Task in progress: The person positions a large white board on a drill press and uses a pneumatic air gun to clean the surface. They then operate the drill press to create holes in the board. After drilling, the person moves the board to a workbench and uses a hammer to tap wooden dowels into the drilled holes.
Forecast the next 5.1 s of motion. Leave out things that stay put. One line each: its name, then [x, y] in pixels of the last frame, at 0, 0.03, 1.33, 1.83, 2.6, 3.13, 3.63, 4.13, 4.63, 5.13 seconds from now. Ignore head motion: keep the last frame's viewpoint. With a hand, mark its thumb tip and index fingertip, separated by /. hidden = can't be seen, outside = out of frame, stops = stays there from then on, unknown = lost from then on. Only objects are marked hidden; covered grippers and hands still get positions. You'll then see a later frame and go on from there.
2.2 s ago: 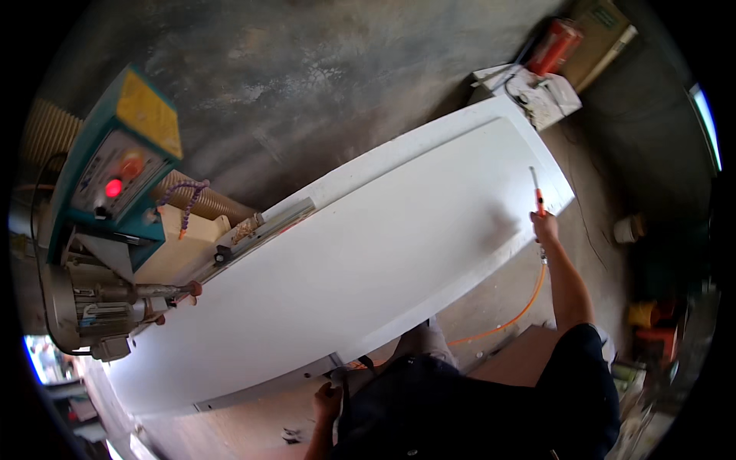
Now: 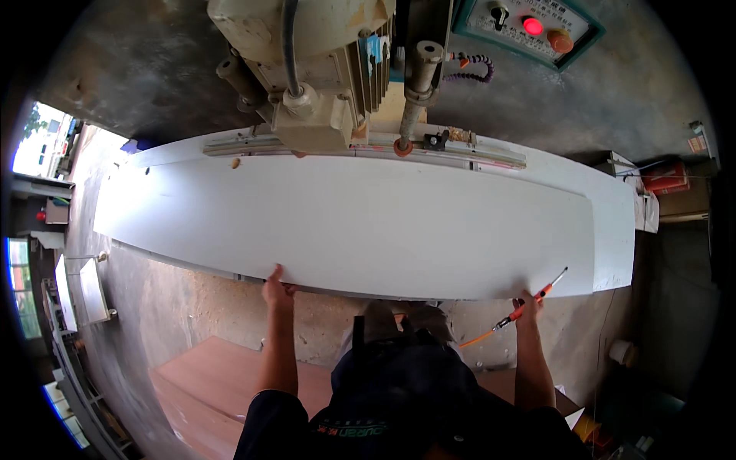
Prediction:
long white board: [339, 224] [339, 223] [329, 215] [330, 216] [327, 218] [322, 216] [338, 220] [339, 219] [330, 213] [321, 217]
orange air gun with hose: [531, 301] [531, 301] [519, 280] [529, 286] [519, 335] [514, 305] [512, 311] [500, 316] [557, 178] [534, 201]
left hand: [277, 265]/[280, 266] [270, 263]/[273, 265] [233, 250]/[236, 254] [365, 284]/[365, 246] [365, 276]/[381, 235] [363, 278]/[380, 233] [361, 280]/[375, 236] [358, 280]/[375, 236] [361, 275]/[378, 233] [364, 276]/[379, 234]
right hand: [526, 292]/[534, 289] [524, 292]/[533, 288] [504, 278]/[510, 281] [516, 285]/[517, 286] [511, 331]/[512, 327] [503, 303]/[500, 306] [504, 312]/[502, 318] [492, 323]/[494, 331] [551, 174]/[539, 177] [526, 195]/[522, 206]

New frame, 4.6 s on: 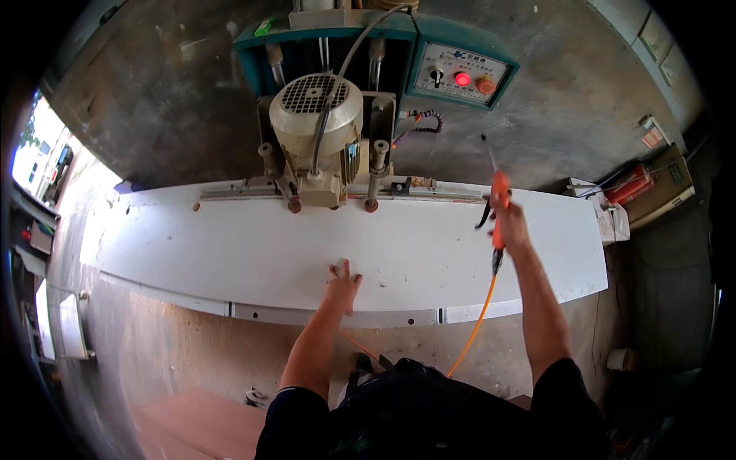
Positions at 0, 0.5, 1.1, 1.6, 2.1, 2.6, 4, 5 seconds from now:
long white board: [316, 253] [308, 257] [301, 257] [238, 225] [238, 225] [238, 225] [359, 251] [330, 269]
orange air gun with hose: [499, 198] [483, 221] [454, 280] [448, 272] [448, 272] [448, 272] [491, 285] [527, 286]
left hand: [344, 311]/[358, 273] [347, 312]/[358, 275] [343, 314]/[339, 288] [284, 291]/[273, 274] [276, 277]/[267, 263] [281, 278]/[277, 266] [368, 326]/[356, 311] [401, 310]/[404, 322]
right hand: [494, 196]/[487, 203] [476, 217]/[476, 228] [449, 291]/[459, 278] outside unknown

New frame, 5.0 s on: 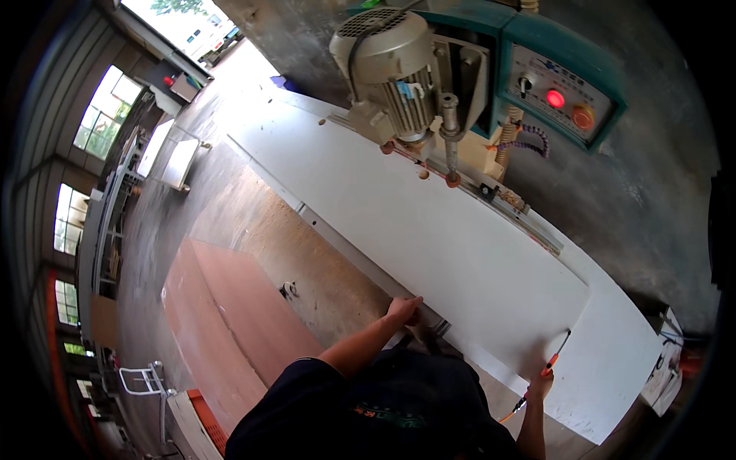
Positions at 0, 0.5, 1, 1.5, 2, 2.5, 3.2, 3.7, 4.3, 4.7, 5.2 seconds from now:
long white board: [385, 224] [370, 232] [358, 199] [323, 179] [297, 159] [300, 157] [303, 154] [300, 150] [300, 145] stops
orange air gun with hose: [546, 370] [519, 389] [531, 372] [477, 325] [437, 300] [427, 291] [415, 267] [419, 271] stops
left hand: [421, 298]/[417, 310] [407, 300]/[408, 309] [379, 260]/[378, 268] [332, 225]/[335, 233] [317, 208]/[319, 219] [310, 205]/[310, 213] [301, 190]/[304, 198] [302, 193]/[302, 203] [303, 195]/[303, 207] [302, 194]/[303, 206] [303, 193]/[294, 201]
right hand: [539, 374]/[542, 371] [506, 389]/[512, 378] [515, 375]/[526, 370] [464, 326]/[477, 327] [429, 298]/[438, 304] [418, 301]/[433, 303] [408, 278]/[422, 277] [409, 276]/[424, 278] [412, 279]/[424, 282] stops

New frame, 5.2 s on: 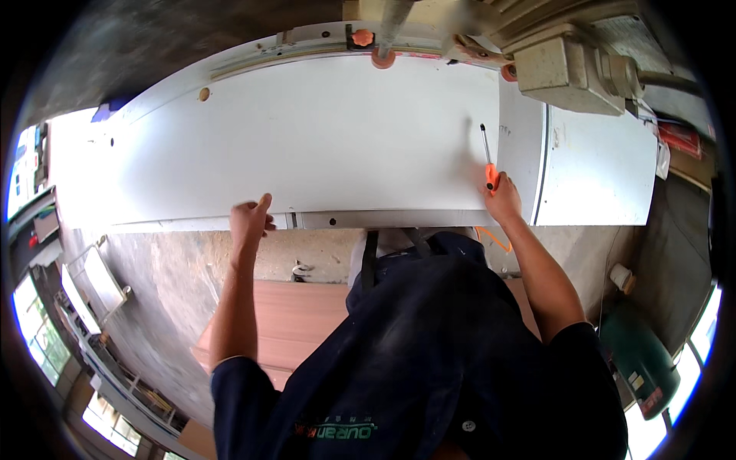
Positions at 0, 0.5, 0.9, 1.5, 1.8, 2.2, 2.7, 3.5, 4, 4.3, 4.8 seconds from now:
long white board: [213, 147] [196, 154] [200, 150] [192, 165] [200, 162] [214, 161] [217, 169] [209, 174] [207, 170] [205, 168] [228, 108]
orange air gun with hose: [491, 176] [489, 176] [485, 159] [512, 208] [529, 241] [533, 263] [532, 256] [541, 252] [527, 221] [507, 165] [434, 194]
left hand: [271, 194]/[268, 213] [264, 212]/[277, 171] [313, 207]/[318, 159] [416, 205]/[430, 152] [415, 202]/[424, 147] [412, 205]/[422, 150] [408, 205]/[419, 149] [408, 206]/[421, 150] [406, 206]/[420, 151] [412, 201]/[423, 149] [348, 246]/[335, 229]
right hand: [485, 188]/[498, 181] [484, 192]/[499, 152] [487, 178]/[497, 140] [499, 214]/[505, 191] [518, 240]/[518, 237] [526, 264]/[528, 262] [526, 261]/[533, 260] [534, 256]/[538, 255] [521, 232]/[529, 220] [507, 173]/[514, 169] [433, 210]/[444, 202]

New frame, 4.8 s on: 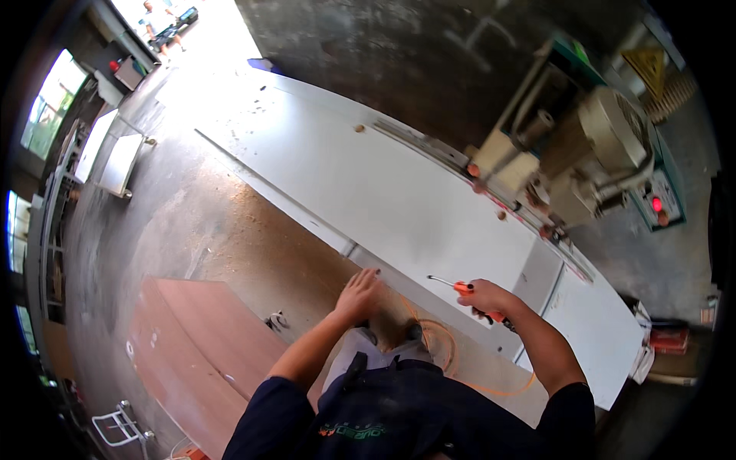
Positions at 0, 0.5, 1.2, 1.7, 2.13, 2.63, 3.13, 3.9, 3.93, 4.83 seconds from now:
orange air gun with hose: [468, 292] [351, 146] [233, 80] [197, 65] [184, 58] [188, 66] [186, 97] [238, 215] [249, 224] [549, 340]
left hand: [376, 301]/[379, 280] [244, 323]/[238, 317] [170, 227]/[169, 232] [163, 169]/[163, 172] [156, 153]/[158, 158] [174, 108]/[179, 111] [181, 107]/[188, 111] [221, 118]/[226, 112] [228, 119]/[232, 112] [319, 183]/[318, 167]
right hand: [462, 301]/[470, 303] [352, 153]/[362, 154] [237, 88]/[243, 89] [198, 70]/[203, 71] [185, 63]/[189, 64] [196, 74]/[197, 75] [193, 103]/[194, 108] [256, 227]/[260, 240] [263, 231]/[267, 244] [539, 341]/[552, 347]

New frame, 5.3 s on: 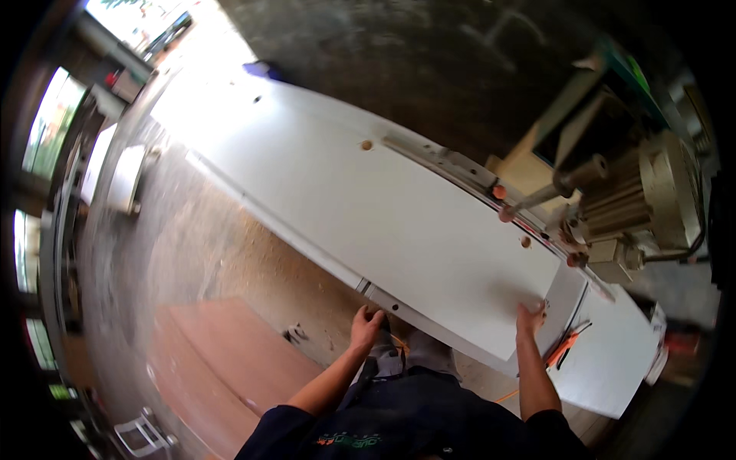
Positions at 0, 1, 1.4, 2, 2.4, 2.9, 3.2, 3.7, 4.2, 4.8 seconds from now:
long white board: [322, 184] [266, 249] [238, 263] [215, 262] [170, 246] [119, 202] [107, 178] [96, 162] [98, 151] [95, 147]
left hand: [381, 311]/[370, 305] [307, 374]/[316, 380] [264, 384]/[277, 394] [230, 393]/[244, 405] [181, 386]/[193, 397] [130, 332]/[138, 342] [112, 286]/[120, 296] [104, 241]/[109, 247] [109, 192]/[111, 196] [114, 177]/[117, 181]
right hand: [518, 305]/[542, 301] [418, 368]/[425, 358] [354, 358]/[362, 356] [247, 198]/[259, 203] [210, 199]/[218, 206] [148, 187]/[160, 188] [137, 167]/[147, 168] [119, 157]/[126, 156] [118, 142]/[122, 142] [118, 140]/[121, 141]

